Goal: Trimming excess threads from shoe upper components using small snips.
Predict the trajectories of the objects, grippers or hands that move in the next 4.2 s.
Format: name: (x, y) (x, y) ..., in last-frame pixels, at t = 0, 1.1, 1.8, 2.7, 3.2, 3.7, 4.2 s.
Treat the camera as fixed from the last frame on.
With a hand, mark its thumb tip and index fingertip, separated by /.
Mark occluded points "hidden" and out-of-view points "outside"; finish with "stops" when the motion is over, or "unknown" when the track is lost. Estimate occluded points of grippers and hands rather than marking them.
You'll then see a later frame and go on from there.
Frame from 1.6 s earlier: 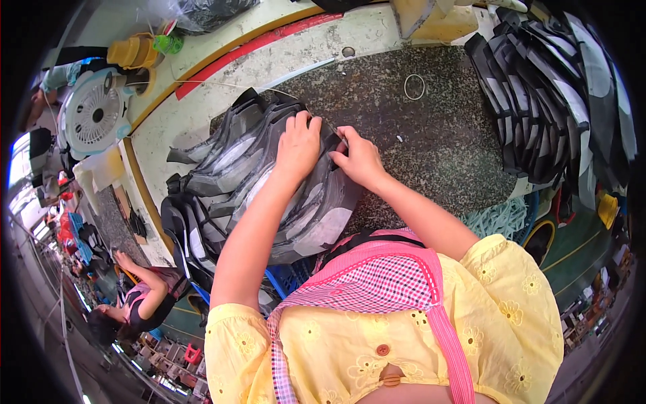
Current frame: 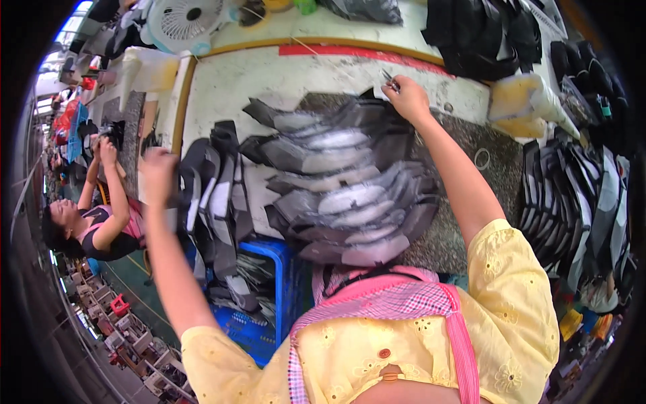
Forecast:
small metal thread snips: (391, 82) (429, 236) (474, 214) (481, 207) (459, 186) (434, 172) (442, 183)
long white string: (343, 69) (403, 193) (446, 198) (450, 196) (442, 180) (431, 157) (443, 163)
left hand: (170, 162)/(171, 155) (373, 276)/(375, 281) (334, 237)/(327, 239) (335, 239)/(327, 241) (369, 236)/(368, 228) (398, 235)/(403, 218) (395, 240)/(402, 223)
right hand: (381, 88)/(391, 85) (416, 253)/(417, 246) (464, 226)/(464, 226) (471, 222)/(472, 221) (450, 195)/(450, 195) (430, 179)/(431, 175) (437, 190)/(439, 187)

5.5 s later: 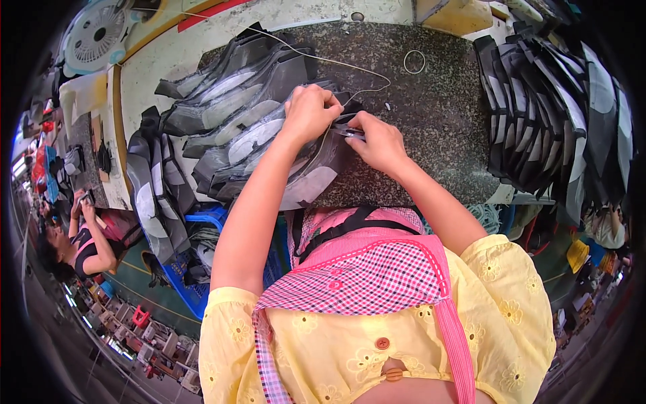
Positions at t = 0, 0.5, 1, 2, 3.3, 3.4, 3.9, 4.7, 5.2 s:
small metal thread snips: (352, 132) (369, 140) (390, 138) (277, 170) (373, 147) (365, 153) (345, 134) (343, 121) (365, 116)
long white string: (376, 75) (293, 67) (305, 126) (88, 206) (291, 116) (297, 118) (307, 92) (312, 85) (317, 82)
black and gray shoe upper: (308, 184) (308, 184) (308, 184) (210, 315) (145, 206) stops
left hand: (338, 110)/(333, 109) (333, 160)/(335, 157) (296, 193)/(287, 189) (194, 359)/(183, 362) (252, 184)/(249, 186) (253, 175)/(249, 176) (238, 171)/(229, 171) (313, 168)/(319, 146) (323, 153)/(317, 135)
right hand: (351, 139)/(357, 126) (362, 160)/(345, 143) (371, 145)/(366, 143) (281, 173)/(271, 168) (353, 156)/(360, 151) (350, 160)/(356, 156) (331, 139)/(340, 135) (340, 126)/(342, 116) (363, 122)/(372, 109)

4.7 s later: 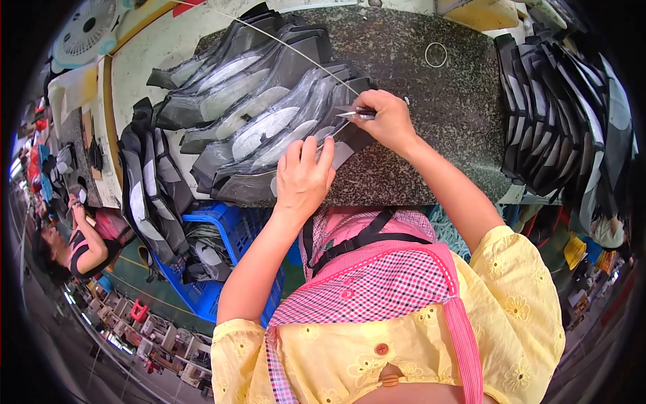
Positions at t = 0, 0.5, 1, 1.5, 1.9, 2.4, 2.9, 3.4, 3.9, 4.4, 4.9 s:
small metal thread snips: (358, 113) (382, 109) (379, 113) (378, 109) (379, 114) (377, 112) (323, 110) (338, 85) (361, 170) (368, 140) (372, 125)
long white string: (328, 73) (334, 69) (334, 68) (334, 68) (333, 71) (335, 70) (300, 60) (291, 56) (268, 95) (316, 93) (326, 79)
black and gray shoe upper: (303, 174) (303, 174) (303, 174) (303, 174) (303, 174) (303, 174) (318, 191) (134, 216) (138, 206) stops
left hand: (325, 164)/(332, 141) (337, 148)/(331, 128) (338, 144)/(332, 131) (338, 144)/(332, 131) (338, 145)/(332, 132) (340, 145)/(330, 137) (334, 185)/(336, 177) (111, 203)/(110, 201) (282, 150)/(285, 121) (279, 196)/(290, 204) (264, 171)/(262, 176)
right hand: (354, 119)/(357, 108) (380, 116)/(390, 102) (376, 121)/(383, 108) (375, 117)/(381, 106) (375, 122)/(379, 110) (373, 120)/(380, 109) (324, 127)/(323, 105) (317, 96)/(331, 83) (347, 174)/(350, 170) (350, 169)/(347, 161) (351, 140)/(356, 137)

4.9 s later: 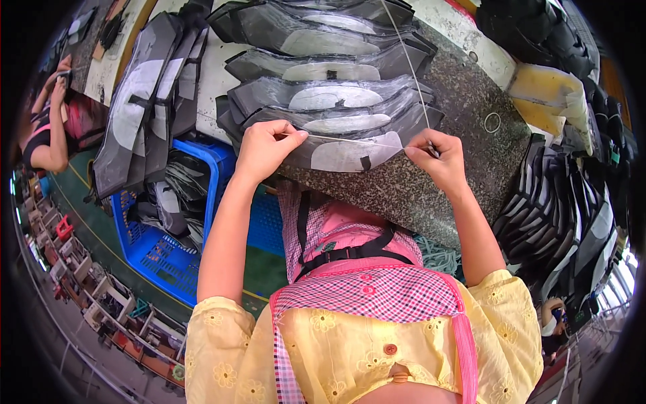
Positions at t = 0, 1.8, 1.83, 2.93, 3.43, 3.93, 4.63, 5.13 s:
small metal thread snips: (432, 149) (422, 113) (422, 112) (427, 113) (421, 115) (410, 104) (420, 112) (453, 89)
long white string: (419, 91) (434, 67) (433, 67) (432, 70) stops
left hand: (304, 136)/(295, 140) (379, 148)/(380, 122) (378, 147)/(379, 123) (375, 145)/(373, 126) (377, 142)/(371, 129) (383, 145)/(371, 133) (385, 136)/(377, 131) (383, 132)/(376, 127)
right hand: (408, 152)/(412, 151) (420, 120)/(427, 111) (420, 119)/(427, 111) (425, 120)/(430, 112) (416, 121)/(420, 111) (410, 108)/(417, 92) (407, 113)/(416, 111) (429, 93)/(444, 89)

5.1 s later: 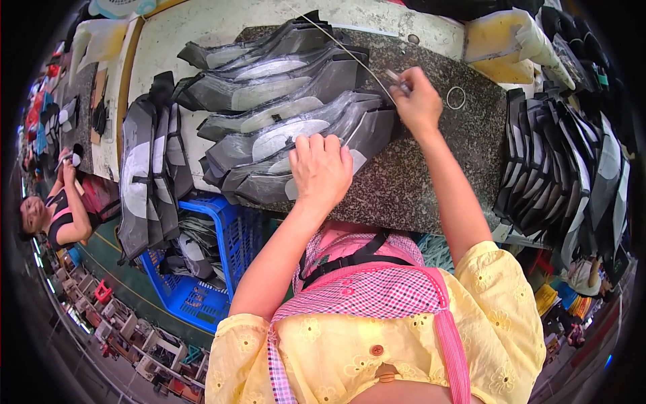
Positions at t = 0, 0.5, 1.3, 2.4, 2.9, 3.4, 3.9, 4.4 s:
small metal thread snips: (400, 82) (341, 115) (359, 216) (382, 137) (371, 121) (358, 120) (401, 97) (369, 114)
long white string: (373, 76) (380, 74) (296, 98) (330, 95) (331, 92) (324, 90) (341, 74) (342, 74)
black and gray shoe upper: (321, 172) (306, 243) (127, 189) stops
left hand: (343, 149)/(334, 147) (241, 252)/(236, 246) (304, 147)/(309, 130) (253, 163)/(253, 169) (251, 155)/(242, 161) (335, 156)/(334, 131) (334, 150)/(329, 131) (328, 152)/(315, 132)
right hand: (379, 94)/(391, 85) (337, 135)/(338, 113) (363, 198)/(355, 199) (366, 140)/(371, 137) (362, 126)/(367, 122) (356, 119)/(364, 115) (382, 94)/(386, 85) (370, 117)/(378, 108)

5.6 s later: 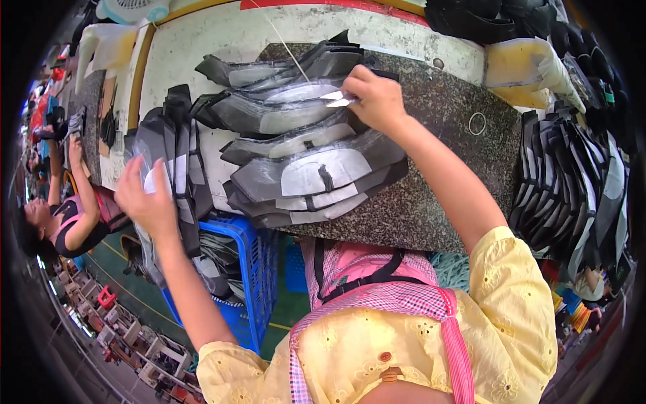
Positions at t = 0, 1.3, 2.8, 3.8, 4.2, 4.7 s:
small metal thread snips: (340, 98) (434, 133) (437, 121) (363, 136) (375, 138) (386, 42)
long white string: (301, 71) (387, 90) (394, 94) (398, 81) stops
black and gray shoe upper: (154, 187) (155, 200) (155, 200) (155, 200) (155, 200) hidden
black and gray shoe upper: (324, 173) (324, 173) (324, 173) (312, 190) (67, 237) (171, 132)
left hand: (165, 163)/(146, 156) (266, 165)/(263, 175) (352, 157)/(351, 135) (340, 179)/(340, 176) (50, 236)/(52, 223) (165, 121)/(159, 109)
right hand: (350, 100)/(349, 91) (419, 137)/(421, 138) (414, 115)/(416, 100) (363, 145)/(365, 125) (372, 140)/(380, 118) (385, 46)/(390, 45)

